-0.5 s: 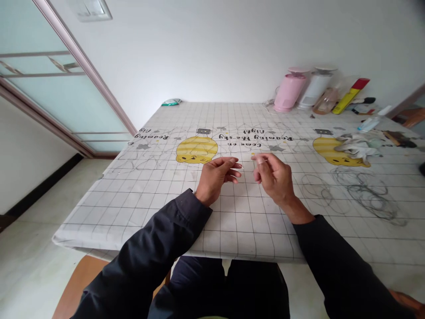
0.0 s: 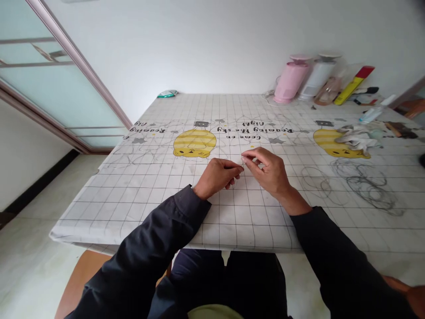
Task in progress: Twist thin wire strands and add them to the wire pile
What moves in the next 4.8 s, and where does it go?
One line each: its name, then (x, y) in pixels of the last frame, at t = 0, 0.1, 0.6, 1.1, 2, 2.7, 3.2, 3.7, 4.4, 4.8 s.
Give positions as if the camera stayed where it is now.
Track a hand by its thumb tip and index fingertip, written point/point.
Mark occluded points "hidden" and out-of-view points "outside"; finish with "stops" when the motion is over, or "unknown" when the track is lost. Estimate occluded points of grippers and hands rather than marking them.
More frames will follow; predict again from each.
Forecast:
thin wire strand: (243, 166) (246, 167) (240, 167) (235, 168) (239, 159) (250, 156) (252, 162) (253, 170) (254, 170) (247, 162)
left hand: (243, 169)/(243, 176) (243, 170)/(245, 174) (239, 165)/(239, 171) (240, 166)/(238, 171) (237, 152)/(235, 158) (239, 154)/(236, 160) (242, 155)/(236, 162) (242, 162)/(231, 167) (242, 163)/(231, 168) (238, 151)/(232, 159)
right hand: (243, 159)/(241, 158) (248, 156)/(244, 160) (248, 158)/(240, 166) (246, 160)/(236, 165) (248, 154)/(244, 154) (255, 154)/(244, 149) (254, 151)/(248, 147) (258, 151)/(251, 151) (262, 159)/(252, 151) (251, 158)/(247, 163)

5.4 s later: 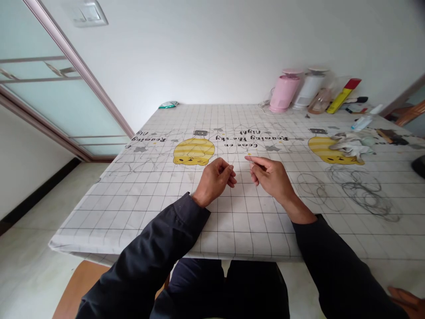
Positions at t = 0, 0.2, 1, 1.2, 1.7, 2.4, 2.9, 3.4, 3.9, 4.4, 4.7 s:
thin wire strand: (240, 167) (239, 167) (232, 164) (229, 163) (231, 161) (241, 166) (241, 166) (241, 166) hidden hidden hidden
thin wire strand: (310, 186) (310, 186) (310, 186) (310, 186) (310, 186) (310, 186) (312, 186) (338, 184) (243, 171) (237, 167) (248, 176)
left hand: (237, 165)/(230, 172) (236, 169)/(231, 175) (262, 208)/(249, 213) (261, 207)/(248, 211) (260, 204)/(247, 208) (258, 202)/(243, 208) (257, 202)/(242, 207) (263, 196)/(250, 203) (239, 161)/(244, 164) (227, 151)/(230, 155) (238, 163)/(241, 166)
right hand: (250, 164)/(244, 157) (250, 164)/(244, 159) (248, 168)/(246, 167) (246, 167)/(245, 166) (248, 160)/(248, 164) (336, 190)/(334, 192) (318, 205)/(320, 214) (358, 170)/(363, 173) (253, 161)/(255, 163) (250, 154)/(245, 162) (255, 157)/(248, 159)

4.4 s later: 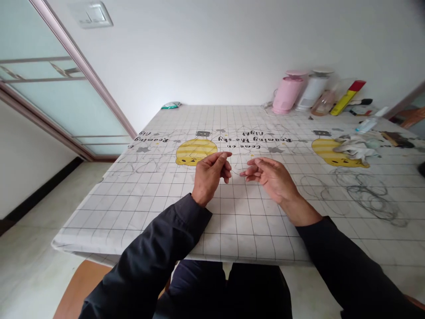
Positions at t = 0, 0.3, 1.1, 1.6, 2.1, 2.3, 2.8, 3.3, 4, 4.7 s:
thin wire strand: (240, 168) (251, 178) (258, 187) (250, 178) (244, 180) (241, 180) (241, 178) (236, 173) (236, 177) (247, 169)
left hand: (231, 153)/(233, 156) (241, 165)/(244, 168) (248, 176)/(250, 178) (241, 177)/(249, 173) (236, 174)/(239, 181) (235, 173)/(238, 180) (235, 167)/(238, 170) (236, 175)/(237, 182) (228, 163)/(232, 169) (235, 162)/(237, 167)
right hand: (254, 156)/(249, 164) (258, 159)/(252, 161) (254, 167)/(251, 168) (260, 161)/(257, 163) (253, 169)/(249, 169) (251, 174)/(244, 172) (265, 168)/(254, 163) (243, 177)/(231, 176) (246, 175)/(242, 177) (257, 165)/(254, 164)

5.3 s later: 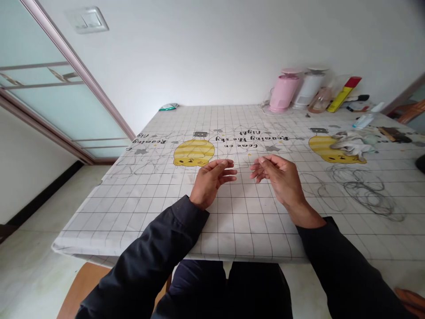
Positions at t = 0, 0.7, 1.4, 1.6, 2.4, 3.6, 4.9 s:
thin wire strand: (244, 165) (244, 179) (238, 186) (241, 184) (241, 180) (247, 171) (250, 164)
left hand: (230, 160)/(232, 164) (240, 169)/(237, 157) (230, 169)/(233, 171) (230, 172)/(237, 170) (233, 178)/(240, 177) (240, 171)/(237, 167) (230, 161)/(230, 169)
right hand: (257, 158)/(255, 164) (247, 166)/(246, 176) (241, 174)/(239, 178) (244, 175)/(239, 177) (247, 174)/(242, 174) (257, 164)/(257, 166) (263, 159)/(265, 161)

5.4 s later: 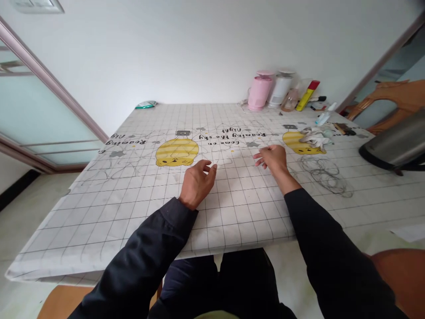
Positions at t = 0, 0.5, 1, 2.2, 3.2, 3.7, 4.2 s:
thin wire loop: (287, 174) (287, 174) (287, 174) (276, 193) (248, 202) stops
thin wire strand: (303, 182) (303, 182) (303, 182) (303, 182) (284, 186) (283, 183) (290, 180)
left hand: (216, 165)/(213, 165) (218, 166)/(214, 167) (221, 170)/(219, 175) (253, 190)/(248, 183) (247, 186)/(250, 188) stops
right hand: (257, 151)/(260, 150) (253, 153)/(254, 154) (314, 175)/(314, 177) (273, 213)/(267, 217) (285, 190)/(289, 192) (288, 180)/(290, 182) (293, 180)/(294, 182)

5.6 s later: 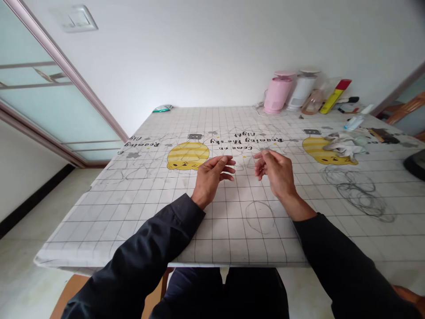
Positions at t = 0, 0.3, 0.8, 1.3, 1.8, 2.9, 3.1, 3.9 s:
thin wire strand: (248, 162) (247, 165) (244, 175) (244, 178) (244, 179) (242, 182) (243, 184) (242, 173)
left hand: (230, 157)/(233, 159) (233, 159)/(235, 163) (246, 176)/(248, 181) (248, 178)/(251, 182) (246, 181)/(248, 186) (241, 180)/(244, 186) (241, 182)/(245, 187) (228, 166)/(234, 169)
right hand: (262, 148)/(255, 159) (270, 146)/(257, 159) (244, 167)/(241, 170) (247, 167)/(244, 172) (248, 170)/(242, 173) (251, 176)/(243, 178) (252, 176)/(244, 180) (260, 157)/(249, 163)

